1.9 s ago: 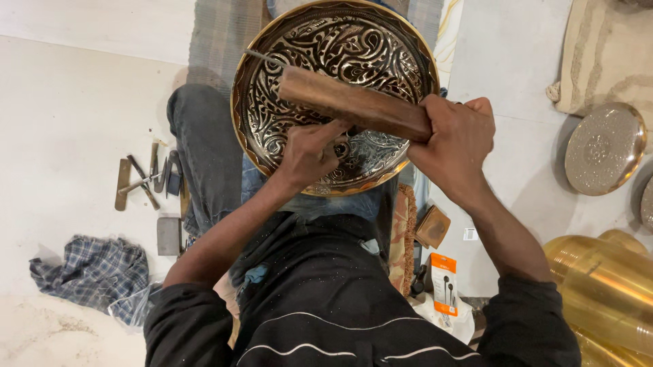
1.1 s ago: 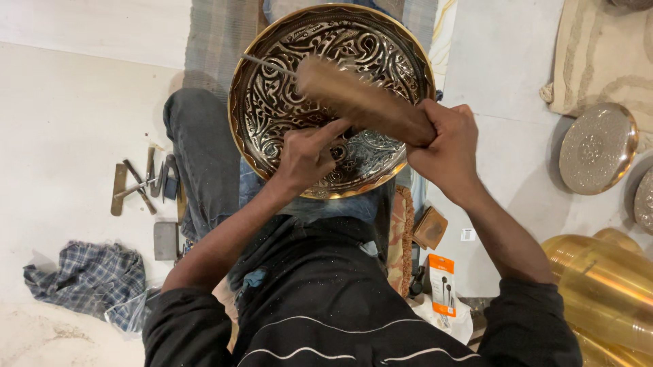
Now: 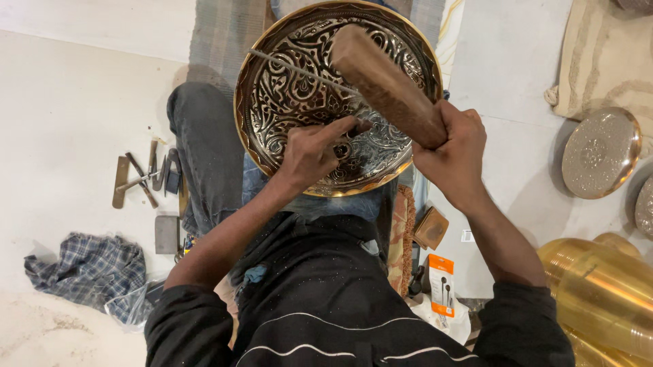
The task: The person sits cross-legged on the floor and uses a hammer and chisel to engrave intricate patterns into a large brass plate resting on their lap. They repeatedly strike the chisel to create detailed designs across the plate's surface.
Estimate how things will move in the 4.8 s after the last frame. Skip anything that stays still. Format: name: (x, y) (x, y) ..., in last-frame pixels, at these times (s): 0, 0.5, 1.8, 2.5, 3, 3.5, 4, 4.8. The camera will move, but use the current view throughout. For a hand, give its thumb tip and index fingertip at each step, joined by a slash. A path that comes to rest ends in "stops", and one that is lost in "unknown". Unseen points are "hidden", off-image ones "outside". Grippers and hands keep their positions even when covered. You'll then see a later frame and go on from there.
wooden mallet stick: (396, 94) (386, 107) (457, 238) (388, 132) (407, 99) (460, 113) (454, 177) (392, 144)
small dark engraving chisel: (356, 129) (353, 128) (181, 135) (351, 122) (350, 123) (198, 119) (178, 140) (353, 140)
left hand: (327, 146)/(348, 117) (329, 143)/(348, 120) (198, 136)/(175, 125) (334, 135)/(349, 116) (322, 132)/(346, 111) (225, 123)/(197, 108) (199, 139)/(169, 131) (326, 151)/(353, 125)
right hand: (420, 145)/(427, 131) (425, 139)/(437, 127) (368, 195)/(381, 191) (382, 186)/(398, 173) (394, 147)/(410, 130) (377, 165)/(387, 159) (367, 182)/(383, 176) (367, 186)/(380, 181)

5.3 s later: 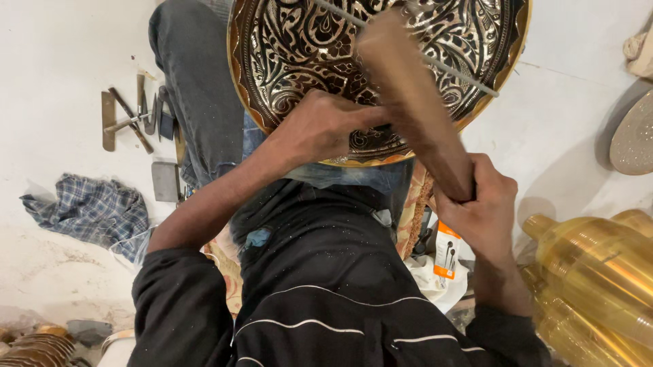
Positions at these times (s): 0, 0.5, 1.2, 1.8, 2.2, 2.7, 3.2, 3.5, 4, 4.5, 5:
wooden mallet stick: (423, 117) (413, 119) (445, 111) (492, 98) (443, 103) (459, 97) (475, 97) (414, 109) (443, 102) (416, 108) (449, 106)
small dark engraving chisel: (377, 131) (385, 129) (397, 127) (395, 126) (397, 123) (398, 124) (399, 126) (383, 126) (399, 125) stops
right hand: (441, 183)/(458, 166) (444, 178)/(458, 155) (446, 177)/(468, 170) (446, 165)/(468, 157) (443, 173)/(463, 159) (449, 162)/(472, 160) (444, 171)/(464, 165) (440, 181)/(452, 163) (441, 174)/(458, 157) (439, 179)/(452, 164) (443, 172)/(463, 166)

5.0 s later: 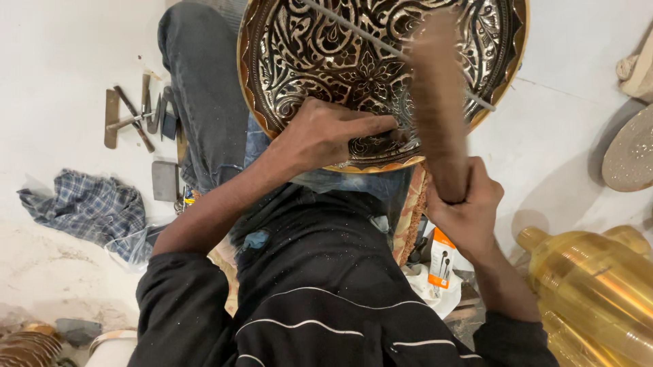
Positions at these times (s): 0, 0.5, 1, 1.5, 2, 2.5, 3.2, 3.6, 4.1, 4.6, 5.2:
wooden mallet stick: (443, 117) (442, 115) (409, 120) (433, 118) (419, 125) (509, 115) (519, 153) (518, 213) (467, 119) (444, 131) (466, 138)
small dark engraving chisel: (393, 135) (393, 136) (394, 137) (394, 139) (386, 139) (390, 138) (319, 111) (308, 131) (364, 141) (374, 140) (370, 145)
left hand: (345, 134)/(389, 119) (346, 137)/(384, 123) (350, 138)/(391, 120) (347, 136)/(392, 123) (347, 136)/(392, 120) (350, 142)/(390, 120) (325, 125)/(327, 111) (315, 151)/(306, 112) (354, 151)/(370, 129) (357, 147)/(376, 129) (357, 143)/(372, 129)
right hand: (436, 181)/(455, 175) (434, 178)/(456, 170) (431, 185)/(446, 169) (440, 190)/(454, 178) (442, 197)/(455, 184) (430, 181)/(449, 171) (416, 193)/(430, 193) (405, 179)/(422, 175) (432, 176)/(438, 171) (480, 166)/(487, 138) (496, 162)/(505, 142)

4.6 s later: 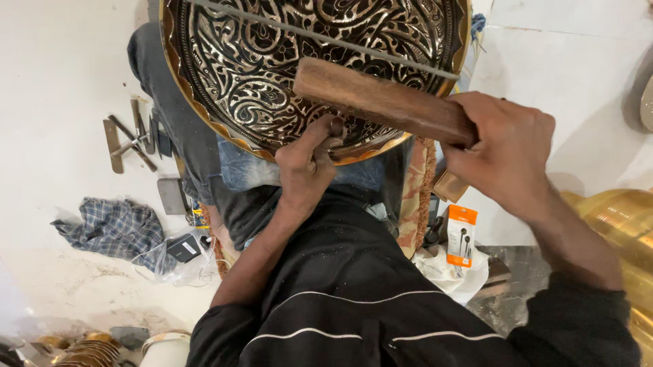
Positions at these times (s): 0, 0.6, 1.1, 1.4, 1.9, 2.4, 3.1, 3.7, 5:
wooden mallet stick: (406, 108) (429, 112) (423, 103) (397, 64) (391, 61) (404, 68) (421, 103) (498, 53) (425, 117)
right hand: (454, 141)/(454, 108) (468, 135)/(473, 111) (472, 134)/(482, 111) (441, 132)/(455, 112) (433, 127)/(449, 111) (441, 120)/(450, 103) (469, 132)/(467, 112) (453, 123)/(464, 132) (463, 143)/(465, 128)

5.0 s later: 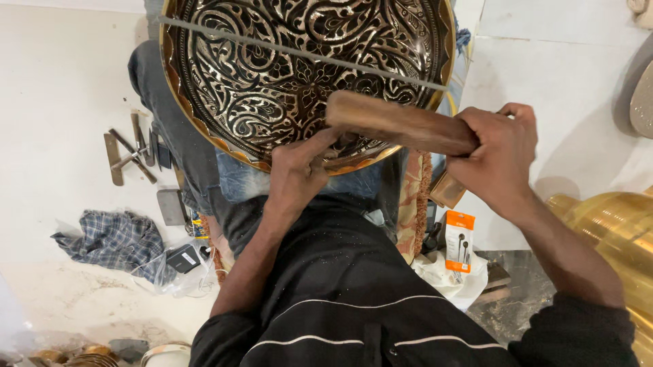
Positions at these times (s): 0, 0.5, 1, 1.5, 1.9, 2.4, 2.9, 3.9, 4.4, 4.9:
wooden mallet stick: (418, 128) (427, 137) (427, 145) (431, 149) (476, 134) (472, 145) (460, 137) (410, 144) (417, 138) (418, 139)
small dark engraving chisel: (340, 140) (342, 144) (340, 148) (343, 152) (349, 148) (348, 147) (326, 150) (350, 163) (349, 162) (354, 164)
left hand: (315, 156)/(337, 125) (317, 157)/(340, 128) (318, 157)/(344, 132) (318, 158)/(346, 131) (318, 158)/(345, 132) (317, 153)/(346, 131) (326, 158)/(343, 135) (329, 172)/(350, 152) (334, 178)/(354, 151) (332, 178)/(356, 152)
right hand: (454, 151)/(456, 138) (462, 165)/(464, 148) (459, 169)/(463, 153) (467, 169)/(470, 157) (450, 161)/(458, 161) (450, 162)/(465, 156) (403, 180)/(415, 175) (416, 190)/(424, 178) stops

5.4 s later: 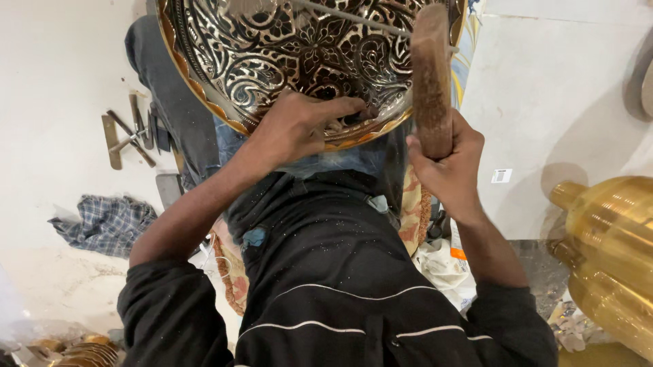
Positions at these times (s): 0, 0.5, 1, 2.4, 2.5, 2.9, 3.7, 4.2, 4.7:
wooden mallet stick: (433, 90) (392, 106) (424, 110) (483, 166) (424, 151) (415, 157) (454, 179) (472, 192) (444, 184)
small dark engraving chisel: (359, 115) (350, 120) (362, 119) (365, 130) (364, 131) (363, 135) (366, 137) stops
left hand: (333, 134)/(362, 102) (326, 132)/(365, 103) (326, 128)/(370, 102) (330, 136)/(376, 115) (326, 136)/(376, 117) (322, 136)/(379, 124) (322, 134)/(386, 132) (322, 126)/(383, 128) (327, 131)/(378, 132)
right hand: (419, 147)/(434, 141) (410, 149)/(419, 140) (422, 147)/(436, 145) (422, 174)/(435, 163) (421, 174)/(436, 170) (419, 185)/(434, 180) (416, 184)/(432, 183) (415, 177)/(420, 184) (410, 186)/(427, 178)

